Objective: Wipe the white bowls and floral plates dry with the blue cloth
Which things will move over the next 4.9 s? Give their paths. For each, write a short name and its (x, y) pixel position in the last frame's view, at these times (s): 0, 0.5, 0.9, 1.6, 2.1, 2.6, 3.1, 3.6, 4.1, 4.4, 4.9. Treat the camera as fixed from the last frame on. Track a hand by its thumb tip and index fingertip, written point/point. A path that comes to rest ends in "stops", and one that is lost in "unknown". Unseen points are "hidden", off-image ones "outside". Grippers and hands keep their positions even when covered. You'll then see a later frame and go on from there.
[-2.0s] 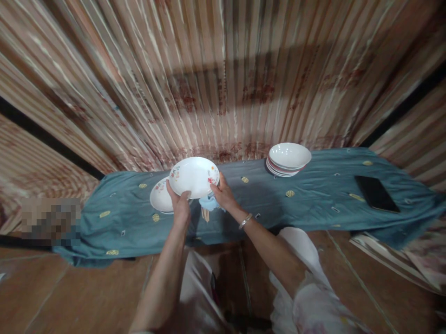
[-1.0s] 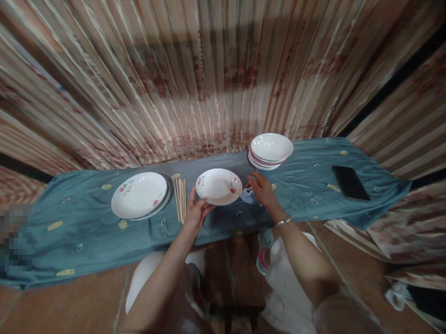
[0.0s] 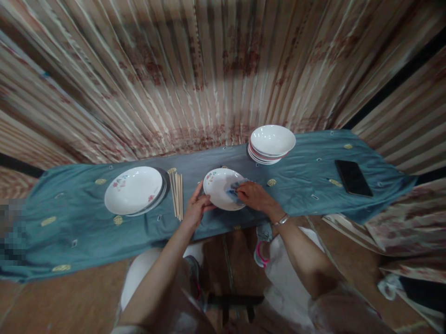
light blue cloth: (235, 191) (222, 204) (211, 189) (229, 172) (235, 190) (224, 202) (214, 189) (221, 179) (232, 185) (232, 197) (220, 193)
right hand: (238, 193)/(236, 197) (224, 205)/(214, 203) (217, 194)/(204, 184) (227, 186)/(223, 175) (240, 192)/(236, 188) (228, 205)/(224, 205) (217, 194)/(209, 192) (226, 182)/(219, 176) (236, 189)/(231, 186) (235, 199)/(232, 196) (223, 195)/(216, 190)

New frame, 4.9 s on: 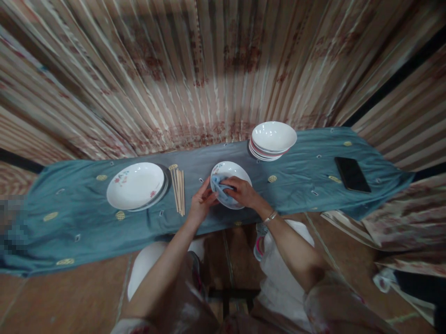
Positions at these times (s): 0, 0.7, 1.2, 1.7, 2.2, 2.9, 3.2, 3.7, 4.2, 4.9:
white floral plate: (231, 185) (230, 185) (231, 185) (232, 184) (233, 185) (233, 187) (233, 190) (226, 197) (225, 194) (214, 186)
light blue cloth: (221, 188) (232, 180) (236, 196) (225, 200) (216, 177) (236, 173) (232, 172) (221, 175) (223, 174) (227, 182)
left hand: (219, 193)/(211, 176) (219, 194)/(211, 176) (220, 192)/(211, 175) (219, 192)/(211, 176) (221, 193)/(213, 175) (221, 196)/(213, 178) (221, 199)/(210, 180) (209, 189)/(212, 192) (208, 191)/(212, 191) (201, 187)/(202, 191)
right hand: (225, 191)/(217, 186) (235, 183)/(231, 180) (237, 195)/(238, 198) (225, 202)/(218, 200) (219, 184)/(212, 169) (239, 172)/(239, 164) (237, 171)/(235, 165) (226, 174)/(219, 164) (228, 174)/(224, 165) (233, 184)/(229, 181)

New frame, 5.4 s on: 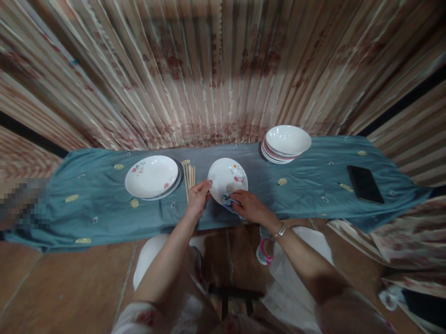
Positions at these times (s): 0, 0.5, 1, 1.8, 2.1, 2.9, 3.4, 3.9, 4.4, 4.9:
light blue cloth: (231, 202) (211, 196) (231, 204) (232, 176) (228, 190) (224, 175) (227, 193) (217, 193) (214, 178) (229, 172)
left hand: (215, 181)/(214, 182) (214, 181)/(214, 182) (211, 181)/(210, 178) (212, 181)/(207, 174) (211, 180)/(207, 173) (213, 184)/(209, 174) (212, 182)/(209, 173) (211, 181)/(213, 176) (224, 194)/(219, 178) (224, 197)/(215, 175)
right hand: (233, 204)/(227, 202) (214, 198)/(206, 190) (232, 203)/(225, 203) (231, 185)/(225, 175) (231, 197)/(221, 191) (226, 182)/(218, 171) (228, 196)/(223, 188) (212, 196)/(212, 190) (212, 172)/(214, 175) (227, 168)/(228, 168)

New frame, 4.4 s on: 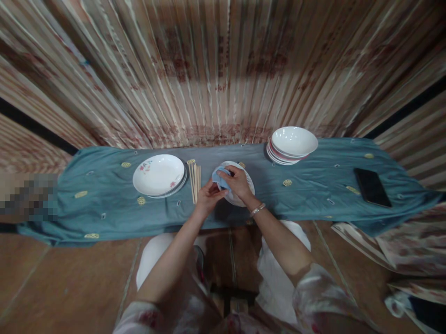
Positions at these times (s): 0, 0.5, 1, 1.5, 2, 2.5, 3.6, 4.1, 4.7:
white floral plate: (235, 184) (235, 185) (235, 184) (237, 182) (236, 184) (235, 184) (243, 186) (237, 178) (235, 174)
light blue cloth: (220, 177) (234, 172) (239, 189) (224, 183) (238, 175) (240, 190) (250, 183) (274, 153) (226, 171)
left hand: (230, 193)/(225, 177) (230, 197)/(221, 174) (229, 194)/(220, 174) (230, 196)/(223, 174) (230, 196)/(221, 174) (231, 191)/(221, 173) (234, 184)/(234, 176) (231, 172)/(225, 179) (217, 175)/(216, 177)
right hand: (218, 171)/(220, 175) (232, 168)/(233, 168) (237, 189)/(237, 187) (224, 188)/(218, 178) (239, 184)/(232, 171) (238, 192)/(236, 190) (245, 192)/(242, 188) (272, 152)/(266, 148) (222, 180)/(221, 160)

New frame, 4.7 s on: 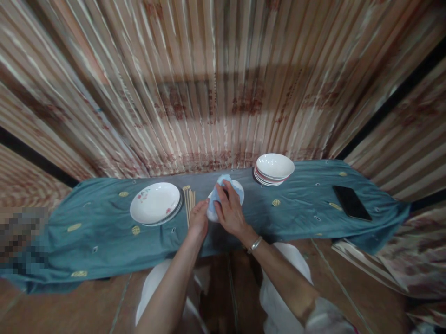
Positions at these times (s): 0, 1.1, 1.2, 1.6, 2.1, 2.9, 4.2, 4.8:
white floral plate: (226, 198) (220, 201) (222, 200) (218, 203) (216, 206) (213, 204) (225, 199) (220, 202)
light blue cloth: (218, 196) (234, 193) (235, 193) (229, 193) (220, 189) (224, 196) (239, 188) (231, 188)
left hand: (211, 199)/(210, 202) (209, 203)/(209, 206) (210, 204)/(210, 207) (204, 203)/(207, 200) (203, 203)/(205, 206) (200, 202)/(199, 204) (215, 207)/(214, 203) (206, 198)/(207, 201)

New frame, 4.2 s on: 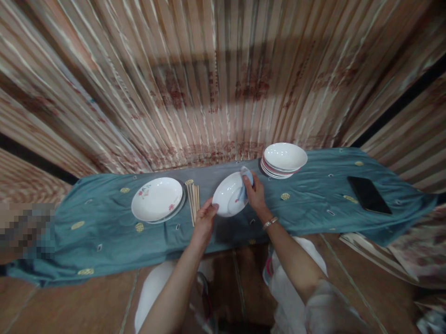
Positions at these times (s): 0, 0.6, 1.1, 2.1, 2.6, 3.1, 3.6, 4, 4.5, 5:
white floral plate: (231, 194) (225, 198) (223, 201) (223, 197) (231, 194) (230, 197) (229, 197) (224, 199) (223, 196) (216, 196)
light blue cloth: (245, 182) (236, 183) (224, 182) (240, 199) (251, 185) (247, 182) (239, 176) (228, 177) (234, 180) (235, 185)
left hand: (220, 204)/(218, 199) (210, 195)/(211, 196) (212, 197)/(211, 201) (207, 196)/(208, 197) (219, 202)/(215, 197) (215, 200)/(214, 202) (217, 190)/(216, 193) (213, 194)/(211, 194) (209, 194)/(210, 193) (198, 198)/(201, 196)
right hand: (245, 177)/(244, 171) (232, 185)/(234, 171) (219, 194)/(218, 174) (244, 187)/(237, 186) (250, 174)/(244, 180) (245, 174)/(242, 182) (237, 178)/(234, 169) (222, 191)/(223, 172) (230, 187)/(232, 171) (230, 192)/(235, 176)

